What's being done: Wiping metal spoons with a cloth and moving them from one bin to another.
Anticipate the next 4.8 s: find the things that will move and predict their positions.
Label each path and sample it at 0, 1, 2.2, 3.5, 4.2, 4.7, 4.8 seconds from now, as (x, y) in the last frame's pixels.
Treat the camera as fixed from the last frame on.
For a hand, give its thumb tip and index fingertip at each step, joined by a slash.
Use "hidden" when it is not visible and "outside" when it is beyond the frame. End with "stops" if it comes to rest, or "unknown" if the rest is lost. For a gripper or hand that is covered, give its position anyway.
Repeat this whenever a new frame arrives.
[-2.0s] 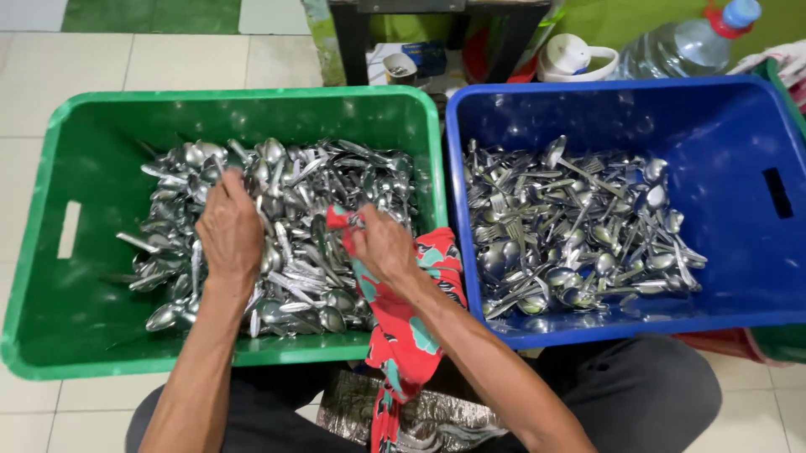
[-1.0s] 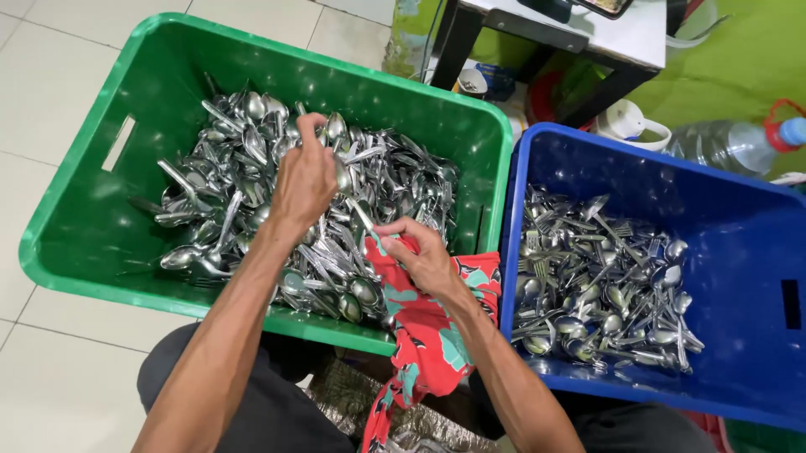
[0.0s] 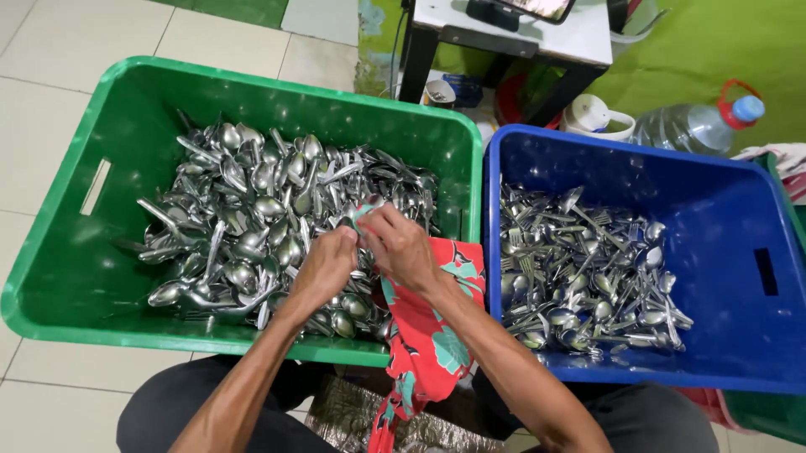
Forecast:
metal spoon: (349, 228) (353, 234) (369, 244) (390, 230) (348, 240) (323, 237) (300, 232)
left hand: (345, 236)/(358, 258) (347, 248)/(354, 249) (363, 256)/(368, 260) (377, 245)/(390, 265) (333, 203)/(358, 211) (305, 212)/(309, 202) (272, 192)/(273, 185)
right hand: (362, 229)/(362, 228) (408, 203)/(400, 193) (375, 221)/(376, 227) (404, 205)/(390, 205) (358, 248)/(371, 273) (345, 272)/(345, 255) (341, 276)/(352, 273)

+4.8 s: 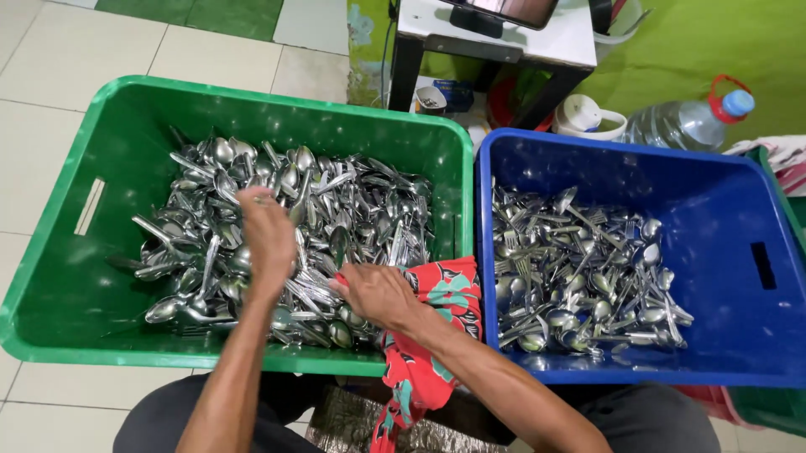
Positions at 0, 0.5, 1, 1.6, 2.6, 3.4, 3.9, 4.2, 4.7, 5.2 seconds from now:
red floral cloth: (426, 342) (410, 347) (414, 347) (420, 335) (415, 326) (413, 335) (412, 328) (414, 332) (420, 322) (426, 333)
metal spoon: (296, 239) (375, 215) hidden hidden hidden hidden hidden hidden hidden hidden
metal spoon: hidden hidden hidden (279, 194) (353, 230) (332, 227) (347, 208) (338, 213) (345, 221) (363, 239)
left hand: (267, 200)/(268, 193) (319, 198)/(332, 200) (338, 230)/(339, 223) (288, 188)/(284, 193) (340, 199)/(340, 204) (313, 195)/(315, 200) (330, 215)/(333, 217) (349, 229)/(350, 223) (337, 242)/(348, 244) (348, 253)/(357, 265)
right hand: (337, 282)/(348, 279) (353, 297)/(357, 292) (362, 289)/(355, 278) (387, 232)/(382, 227) (366, 239)/(375, 225) (360, 255)/(350, 247) (366, 242)/(360, 232) (357, 251)/(361, 242) (375, 215)/(376, 196) (378, 207)/(382, 205)

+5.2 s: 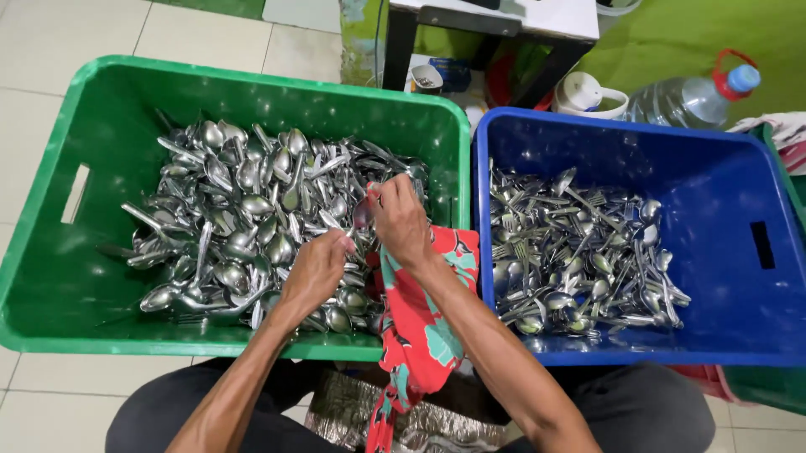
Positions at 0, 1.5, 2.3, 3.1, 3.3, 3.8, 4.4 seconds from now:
red floral cloth: (422, 321) (418, 306) (423, 323) (413, 320) (413, 322) (410, 334) (406, 340)
metal spoon: (356, 226) (364, 223) (336, 225) (340, 267) (354, 283) (304, 228) (595, 262)
left hand: (341, 242)/(351, 253) (347, 242)/(359, 242) (314, 207)/(341, 205) (317, 204)/(342, 199) (354, 220)/(357, 195) (255, 199)/(269, 200) (303, 214)/(308, 185)
right hand: (370, 194)/(374, 192) (406, 182)/(404, 183) (334, 250)/(329, 239) (360, 228)/(360, 246) (352, 242)/(346, 231) (348, 245)/(356, 266) (361, 266)/(364, 260)

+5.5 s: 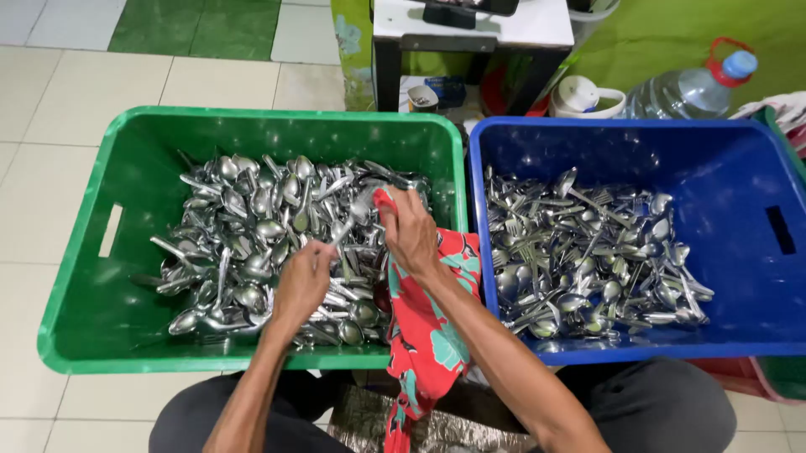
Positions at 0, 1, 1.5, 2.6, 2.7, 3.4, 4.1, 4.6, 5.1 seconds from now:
metal fork: (349, 224) (370, 230) (371, 231) (326, 245) (350, 252) (327, 256) (362, 240) (356, 238) (318, 256)
left hand: (329, 255)/(335, 261) (350, 264)/(361, 274) (372, 260)/(378, 272) (299, 215)/(328, 224) (349, 235)/(368, 246) (300, 229)/(335, 229) (334, 259)/(352, 256) (352, 267)/(361, 247) (289, 235)/(296, 237)
right hand: (385, 206)/(384, 191) (410, 196)/(402, 205) (372, 221)/(370, 219) (347, 259)/(356, 269) (349, 249)/(355, 262) (343, 270)/(355, 277) (384, 204)/(384, 203) (352, 232)/(358, 227) (341, 271)/(362, 286)

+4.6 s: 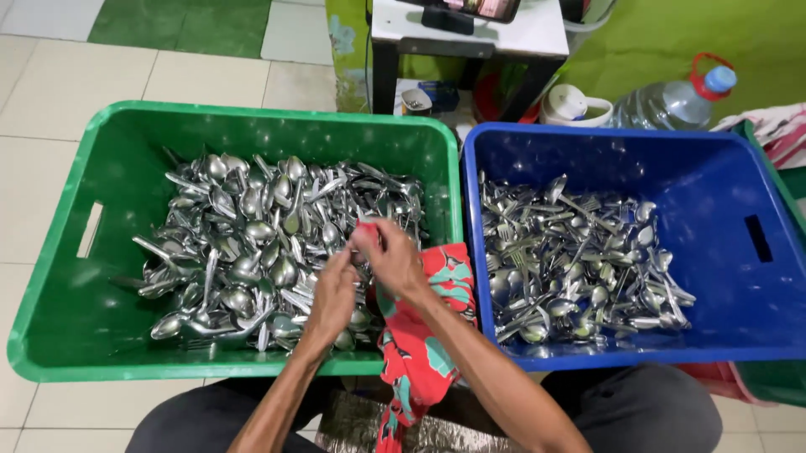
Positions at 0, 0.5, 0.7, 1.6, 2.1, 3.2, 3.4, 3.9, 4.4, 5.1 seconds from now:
red floral cloth: (419, 333) (423, 338) (414, 341) (417, 319) (393, 295) (414, 314) (458, 294) (449, 293) (437, 306) (442, 302)
metal fork: (354, 242) (315, 259) (219, 241) hidden hidden hidden hidden hidden hidden hidden
left hand: (350, 271)/(359, 251) (285, 238)/(292, 240) (211, 227)/(227, 231) (337, 240)/(331, 226) (352, 228)/(369, 228) (404, 244)/(396, 274) (462, 360)/(469, 255) (419, 317)/(399, 316) (323, 270)/(326, 264) (311, 272)/(318, 268)
right hand: (350, 236)/(356, 231) (338, 275)/(359, 291) (344, 287)/(373, 299) (378, 230)/(376, 236) (425, 240)/(429, 243) (426, 270)/(421, 267) (519, 237)/(488, 185) (447, 124)/(433, 109) (389, 195)/(396, 202) (394, 196)/(400, 204)

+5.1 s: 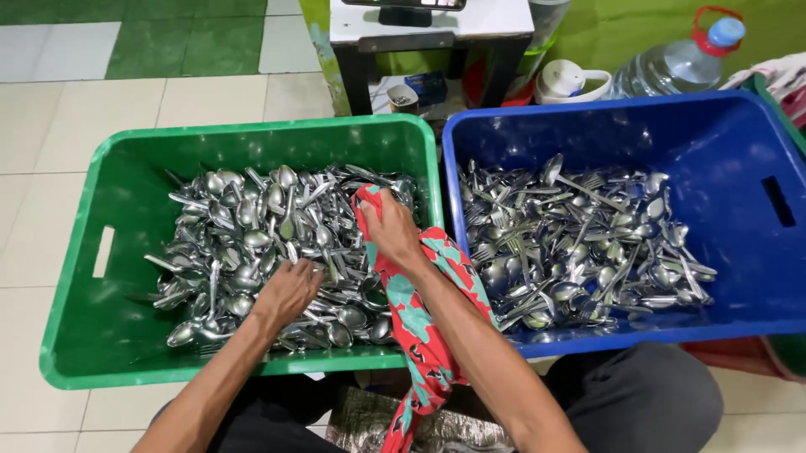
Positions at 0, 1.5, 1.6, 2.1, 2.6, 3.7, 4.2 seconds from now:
red floral cloth: (422, 308) (420, 322) (422, 320) (421, 324) (417, 324) (417, 306) (412, 306)
metal spoon: hidden (326, 253) (327, 252) (327, 245) (322, 244) (308, 232) (339, 233)
left hand: (301, 284)/(308, 280) (314, 267)/(328, 280) (314, 269)/(328, 280) (309, 271)/(326, 280) (305, 268)/(319, 274) (292, 263)/(308, 261) (336, 261)/(347, 272)
right hand: (365, 204)/(374, 211) (338, 220)/(336, 217) (336, 232)/(336, 225) (347, 216)/(346, 207) (346, 228)/(329, 209) (383, 200)/(389, 193) (381, 197)/(379, 191)

